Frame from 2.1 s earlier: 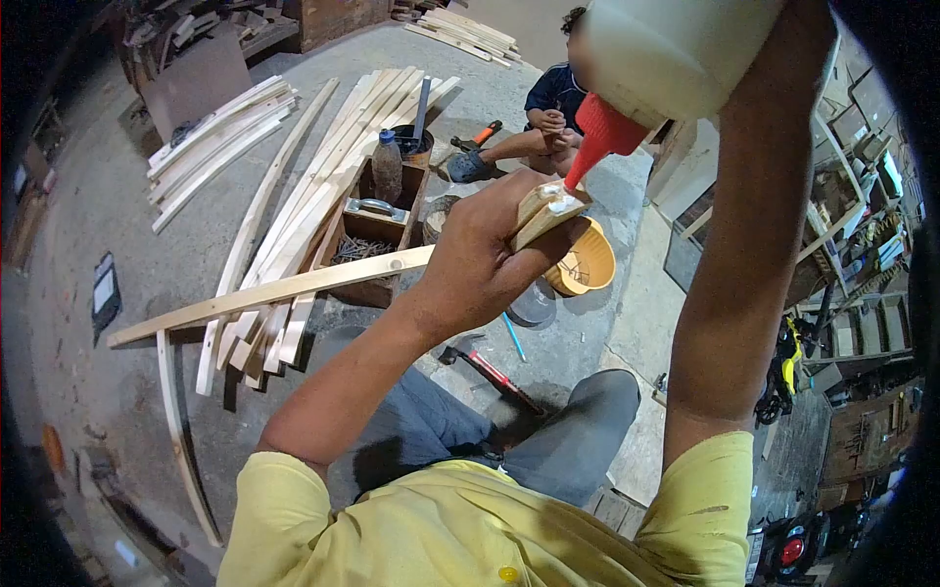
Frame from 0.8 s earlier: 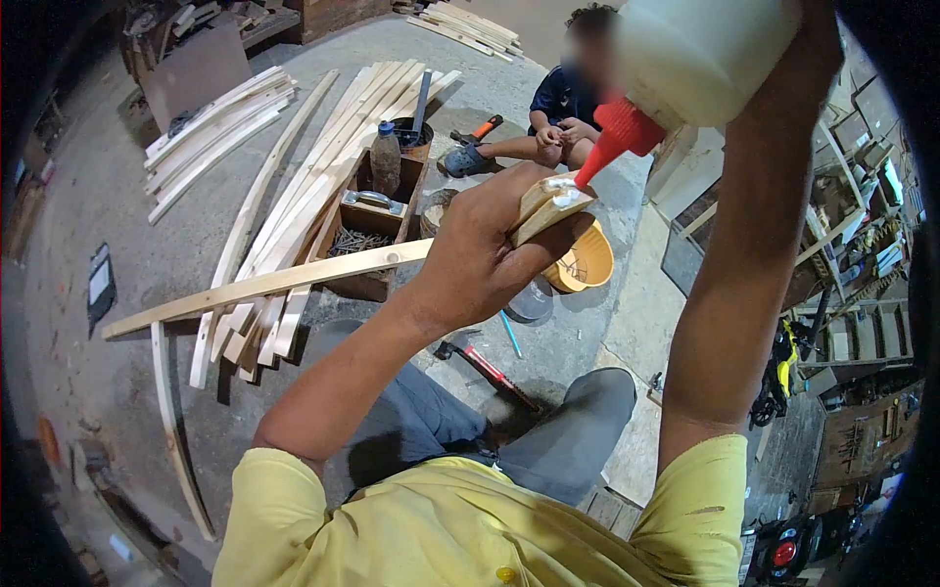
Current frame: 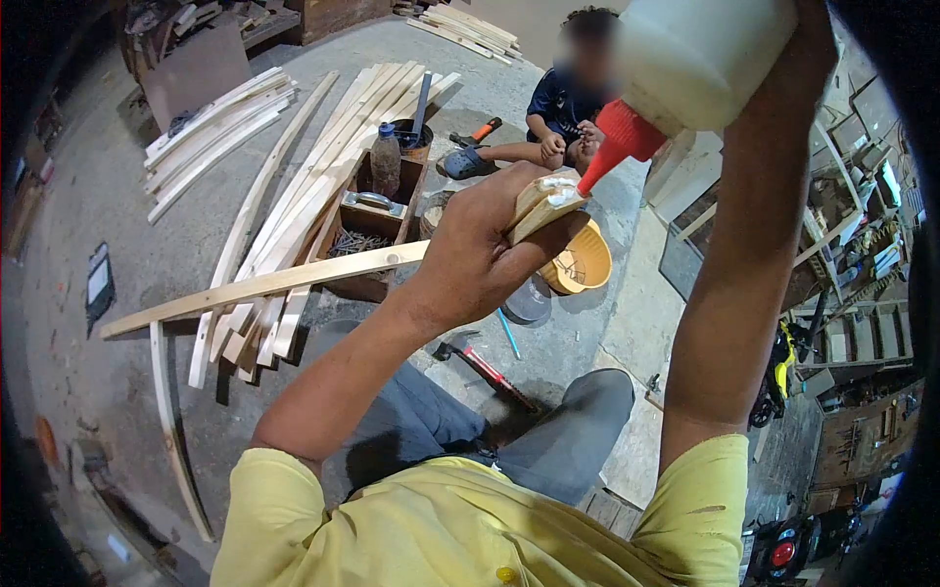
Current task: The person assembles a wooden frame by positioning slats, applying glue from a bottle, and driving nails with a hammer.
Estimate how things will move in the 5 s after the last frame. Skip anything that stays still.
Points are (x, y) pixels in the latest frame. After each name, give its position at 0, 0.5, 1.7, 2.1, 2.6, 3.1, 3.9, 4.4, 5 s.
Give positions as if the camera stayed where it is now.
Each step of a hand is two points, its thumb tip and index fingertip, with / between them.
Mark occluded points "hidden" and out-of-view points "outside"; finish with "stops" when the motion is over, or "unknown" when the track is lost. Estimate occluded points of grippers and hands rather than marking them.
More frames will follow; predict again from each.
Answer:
white glue bottle with red nozzle: (690, 62) (685, 61) (519, 333) (539, 342) stops
short wooden slat: (545, 210) (545, 210) (429, 213) (425, 216) (492, 228) (515, 236) (513, 171) (495, 145) (521, 156)
long wooden slat with attached leg: (269, 280) (269, 280) (269, 280) (269, 280) (270, 276) (217, 296) (119, 128) (113, 129) (340, 26)
left hand: (571, 227)/(562, 204) (570, 226)/(561, 206) (421, 166)/(426, 157) (431, 171)/(429, 158) (318, 258)/(304, 219) (253, 298)/(249, 283) (71, 190)/(69, 136) (66, 198)/(57, 158) (387, 63)/(359, 34)

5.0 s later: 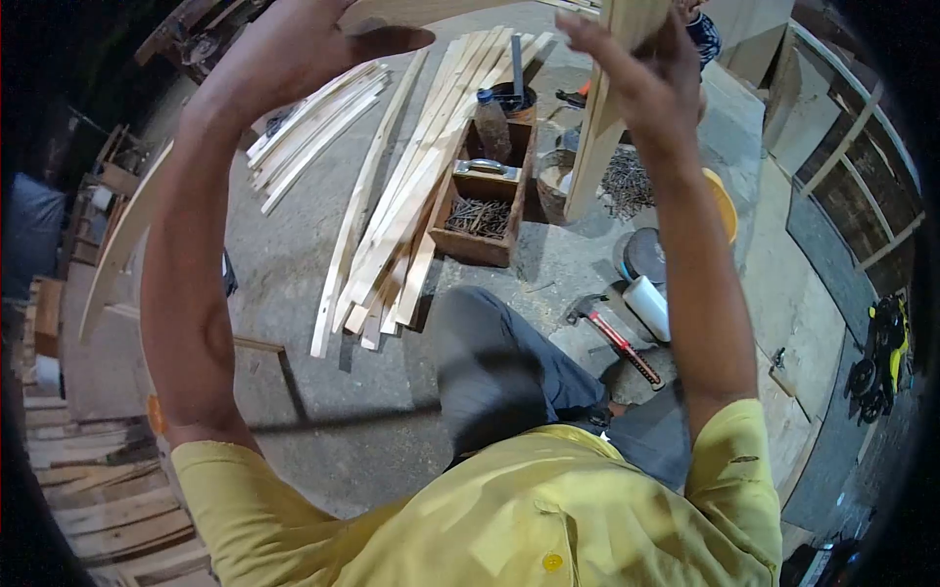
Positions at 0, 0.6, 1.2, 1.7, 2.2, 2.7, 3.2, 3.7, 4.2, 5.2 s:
short wooden slat: (605, 103) (587, 103) (591, 127) (593, 128) (595, 130) (589, 49) stops
long wooden slat with attached leg: (367, 12) (263, 52) (281, 46) (288, 42) (184, 128) (185, 126) (176, 134) (201, 106) stops
left hand: (429, 32)/(396, 12) (391, 22)/(345, 7) (421, 41)/(364, 27) (439, 45)/(378, 30) (577, 1)/outside (583, 2)/outside (590, 13)/(533, 2) (607, 11)/outside (589, 12)/outside (594, 15)/outside
right hand: (571, 30)/outside (557, 107)/(599, 61) (544, 51)/outside (548, 45)/outside (549, 44)/outside (546, 53)/outside (544, 60)/(594, 3) stops

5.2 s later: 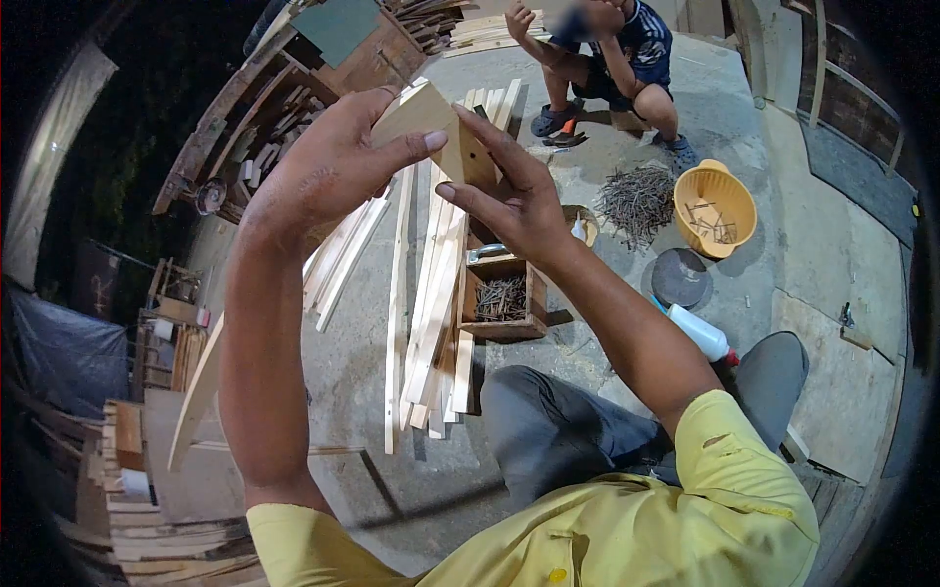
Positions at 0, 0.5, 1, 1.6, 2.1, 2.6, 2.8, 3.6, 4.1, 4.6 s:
short wooden slat: (474, 169) (511, 228) (501, 221) (493, 219) (476, 244) (460, 240) (456, 228) (465, 220) stops
long wooden slat with attached leg: (209, 367) (209, 360) (209, 355) (215, 341) (231, 388) (220, 360) (225, 326) (242, 302) stops
claw hammer with red and black handle: (611, 373) (611, 373) (611, 373) (611, 373) (611, 373) (626, 369) (601, 354) outside hidden hidden
left hand: (449, 138)/(413, 126) (449, 143)/(414, 130) (446, 176)/(416, 120) (446, 149)/(416, 124) (437, 149)/(409, 143) (419, 149)/(412, 141) (415, 144)/(410, 126) (430, 140)/(399, 115) stops
right hand: (444, 196)/(458, 110) (455, 167)/(450, 114) (451, 121)/(435, 113) (463, 153)/(447, 102) (611, 336)/(620, 324) (652, 374)/(654, 363) (640, 359)/(648, 347) outside unknown

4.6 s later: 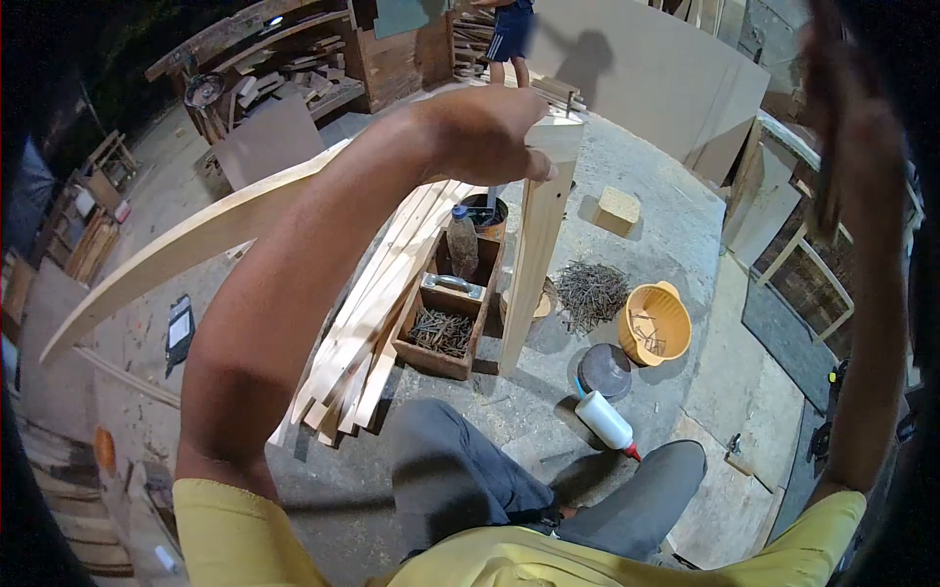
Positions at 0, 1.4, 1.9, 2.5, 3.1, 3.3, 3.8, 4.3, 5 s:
short wooden slat: (535, 257) (538, 259) (538, 266) (566, 274) (517, 247) (508, 246) (511, 243) (556, 252) (538, 269)
long wooden slat with attached leg: (242, 213) (243, 212) (241, 215) (307, 192) (440, 122) (433, 118) (435, 122) (305, 193) (274, 211)
claw hammer with red and black handle: (825, 103) (698, 97) (731, 83) (538, 425) (533, 449) stops
steel nail: hidden hidden hidden hidden hidden hidden hidden (667, 145) (569, 105)
left hand: (547, 174)/(520, 138) (552, 180)/(524, 141) (558, 177)/(516, 132) (572, 169)/(511, 135) (469, 141)/(425, 79) (461, 139)/(421, 87) (460, 138)/(428, 82) (548, 178)/(486, 142) (512, 185)/(492, 145)
right hand: (809, 73)/(796, 51) (728, 145)/(712, 103) (768, 155)/(751, 90) (539, 438)/(542, 431) (681, 319)/(680, 321) (657, 325)/(656, 326) (659, 336)/(661, 335) (675, 130)/(662, 131) (566, 75)/(576, 90)

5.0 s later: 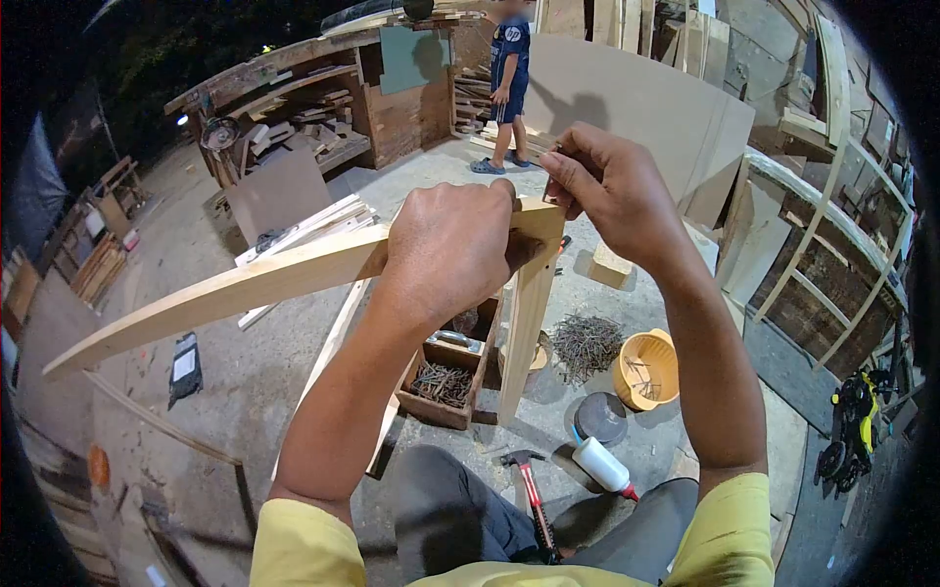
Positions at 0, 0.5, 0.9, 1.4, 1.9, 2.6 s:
short wooden slat: (526, 326) (528, 329) (525, 333) (516, 335) stops
long wooden slat with attached leg: (301, 270) (302, 268) (282, 271) (280, 271) (286, 272) (291, 271)
claw hammer with red and black handle: (532, 495) (532, 495) (532, 495) (580, 442) (668, 86) (791, 70)
left hand: (503, 255)/(487, 219) (501, 251)/(484, 218) (523, 250)/(475, 205) (510, 248)/(464, 224) (522, 250)/(466, 229) (518, 253)/(465, 237)
right hand: (546, 160)/(556, 170) (539, 178)/(552, 178) (532, 492)/(552, 485) (600, 468)/(599, 446) (725, 137)/(701, 69) (777, 81)/(763, 56)

